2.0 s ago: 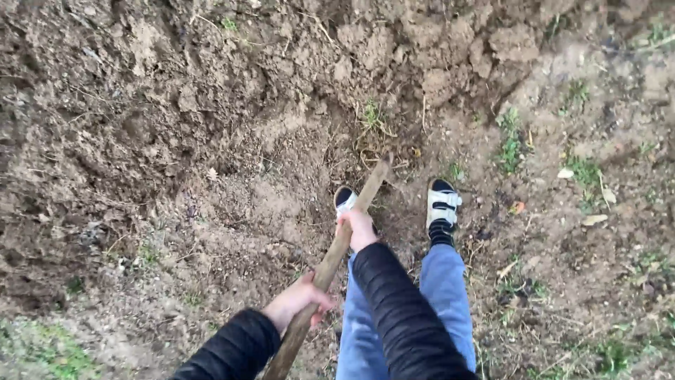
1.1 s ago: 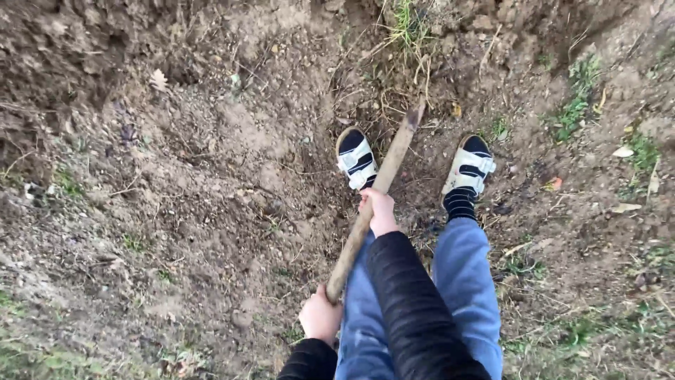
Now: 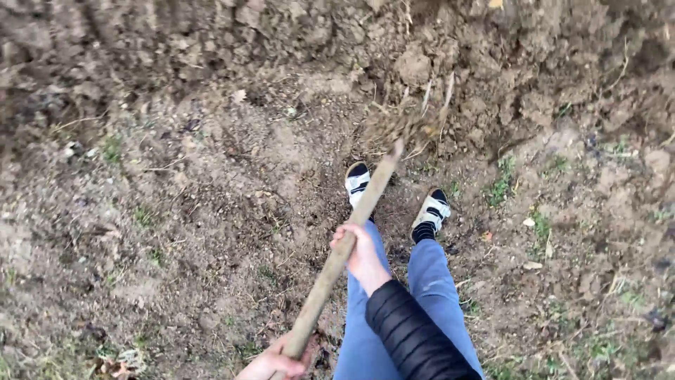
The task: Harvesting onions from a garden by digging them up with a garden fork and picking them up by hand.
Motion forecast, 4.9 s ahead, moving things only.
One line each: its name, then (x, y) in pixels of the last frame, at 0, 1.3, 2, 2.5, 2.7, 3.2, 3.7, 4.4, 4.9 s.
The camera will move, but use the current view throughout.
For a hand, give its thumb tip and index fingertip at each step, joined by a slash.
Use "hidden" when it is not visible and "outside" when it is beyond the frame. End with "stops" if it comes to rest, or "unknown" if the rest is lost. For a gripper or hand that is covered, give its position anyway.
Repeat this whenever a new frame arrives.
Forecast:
wooden-handled garden fork: (359, 216) (228, 193) (239, 170) (290, 186) (302, 190) (327, 174) (315, 188) (270, 246) (282, 233)
left hand: (303, 371)/(307, 350) (208, 221)/(214, 217) (223, 219)/(225, 212) (281, 271)/(282, 264) (297, 278)/(296, 270) (309, 272)/(311, 257) (286, 305)/(296, 289) (234, 367)/(248, 326) (271, 318)/(265, 299)
right hand: (341, 226)/(344, 229) (259, 140)/(254, 153) (256, 135)/(260, 142) (275, 196)/(284, 197) (293, 205)/(298, 206) (320, 193)/(340, 190) (302, 213)/(330, 202) (283, 213)/(277, 223) (297, 190)/(291, 204)

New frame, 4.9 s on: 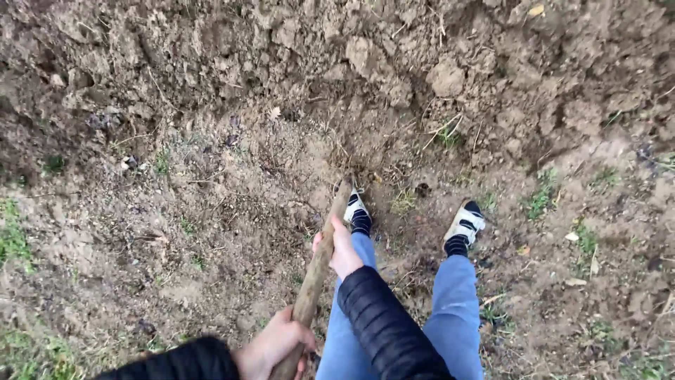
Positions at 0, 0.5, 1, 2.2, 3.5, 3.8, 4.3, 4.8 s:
wooden-handled garden fork: (321, 259) (314, 225) (293, 205) (344, 219) (255, 296) (209, 305) (163, 275) (129, 250)
left hand: (314, 345)/(307, 325) (311, 266)/(308, 259) (276, 243)/(277, 229) (306, 326)/(312, 316) outside outside (143, 321)/(138, 321) (108, 284)/(105, 280)
right hand: (333, 214)/(328, 226) (335, 178)/(332, 187) (323, 167)/(320, 174) (325, 238)/(331, 244) (266, 270)/(266, 285) (238, 252)/(232, 265) (175, 250)/(182, 251) (148, 230)/(146, 235)

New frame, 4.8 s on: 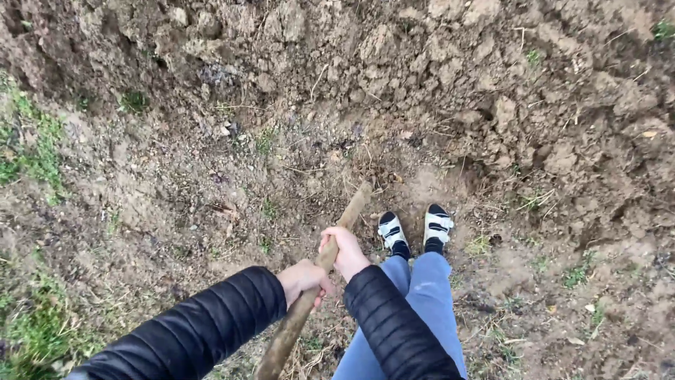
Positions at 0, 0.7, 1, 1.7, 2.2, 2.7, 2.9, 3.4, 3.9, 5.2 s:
wooden-handled garden fork: (327, 258) (336, 242) (351, 252) (379, 240) (392, 218) (376, 264) (353, 293) (362, 297) (374, 260) (361, 256)
left hand: (331, 294)/(327, 290) (337, 277)/(336, 271) (348, 315)/(348, 301) (360, 318)/(358, 311) (374, 307)/(374, 300) outside/(350, 368) outside/(333, 371) (362, 363)/(354, 346) (389, 295)/(378, 283) (337, 322)/(333, 320)
right hand: (322, 234)/(330, 241) (331, 223)/(334, 227) (343, 242)/(349, 243) (368, 250)/(374, 249) (391, 229)/(408, 219) (363, 282)/(373, 280) (354, 278)/(354, 286) (376, 254)/(366, 271) (380, 212)/(384, 222) (352, 251)/(359, 254)

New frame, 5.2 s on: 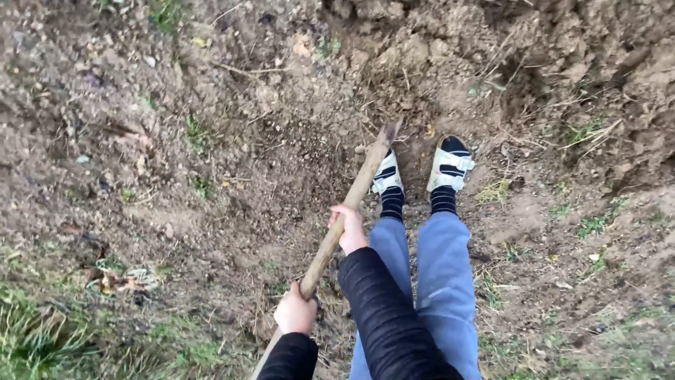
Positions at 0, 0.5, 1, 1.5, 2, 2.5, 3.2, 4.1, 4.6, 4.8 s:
wooden-handled garden fork: (344, 213) (423, 192) (367, 224) (375, 308) (427, 368) outside (448, 353) (409, 253) (405, 239) (422, 238)
left hand: (308, 301)/(303, 296) (358, 319)/(356, 311) outside outside outside outside outside (371, 336)/(367, 310) (370, 322)/(359, 303) (370, 325)/(370, 312)
right hand: (330, 208)/(341, 214) (389, 216)/(403, 214) (326, 254)/(350, 239) (398, 272)/(371, 287) (446, 287)/(417, 291) (436, 314)/(448, 335) (438, 285)/(443, 292) (389, 262)/(397, 272) (389, 244)/(394, 247) (400, 248)/(405, 251)

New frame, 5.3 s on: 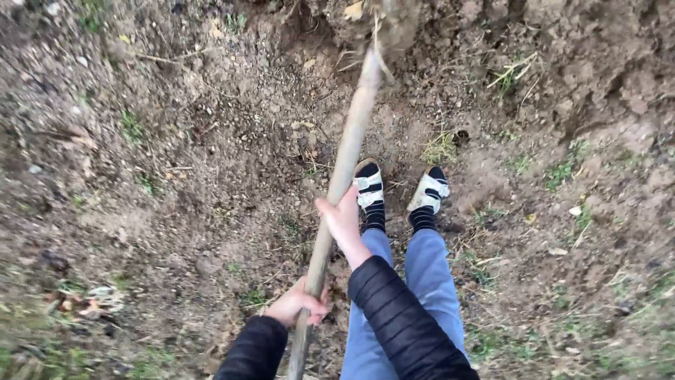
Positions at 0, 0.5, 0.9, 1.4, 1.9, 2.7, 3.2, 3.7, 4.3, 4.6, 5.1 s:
wooden-handled garden fork: (342, 179) (370, 225) (378, 269) (427, 256) (428, 209) (385, 171) (404, 177) (391, 179) (430, 269) (445, 285) (454, 275)
left hand: (328, 314)/(320, 301) (303, 370)/(295, 335) (382, 377)/(363, 327) (470, 332)/(457, 333) (484, 245)/(471, 238) (327, 249)/(322, 239) (335, 261)/(338, 255) (347, 317)/(341, 306) (425, 355)/(417, 312) (477, 368)/(460, 335) (495, 346)/(481, 325)
right hand: (317, 200)/(337, 188) (344, 235)/(354, 239) (381, 214)/(376, 211) (424, 180)/(423, 189) (435, 139)/(436, 143) (367, 170)/(371, 177) (380, 182)/(390, 184) (363, 190)/(381, 183) (450, 217)/(432, 222) (460, 220)/(451, 227) (473, 210)/(457, 214)

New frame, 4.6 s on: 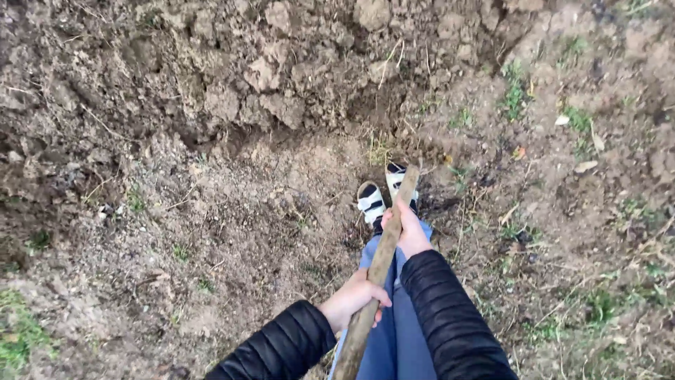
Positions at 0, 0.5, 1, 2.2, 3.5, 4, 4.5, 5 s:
wooden-handled garden fork: (384, 253) (393, 241) (425, 222) (438, 198) (498, 191) (577, 199) (614, 178) (596, 131)
left hand: (391, 302)/(380, 284) (410, 280)/(403, 269) (463, 243)/(445, 233) (447, 291)/(434, 281) (529, 306)/(504, 292) (655, 250)/(631, 251) outside outside/(654, 135)
right hand: (397, 196)/(395, 205) (405, 182)/(401, 192) (415, 168)/(418, 174) (425, 213)/(430, 212) (484, 188)/(483, 192) (549, 148)/(542, 157) (563, 123)/(581, 134) (552, 99)/(569, 98)

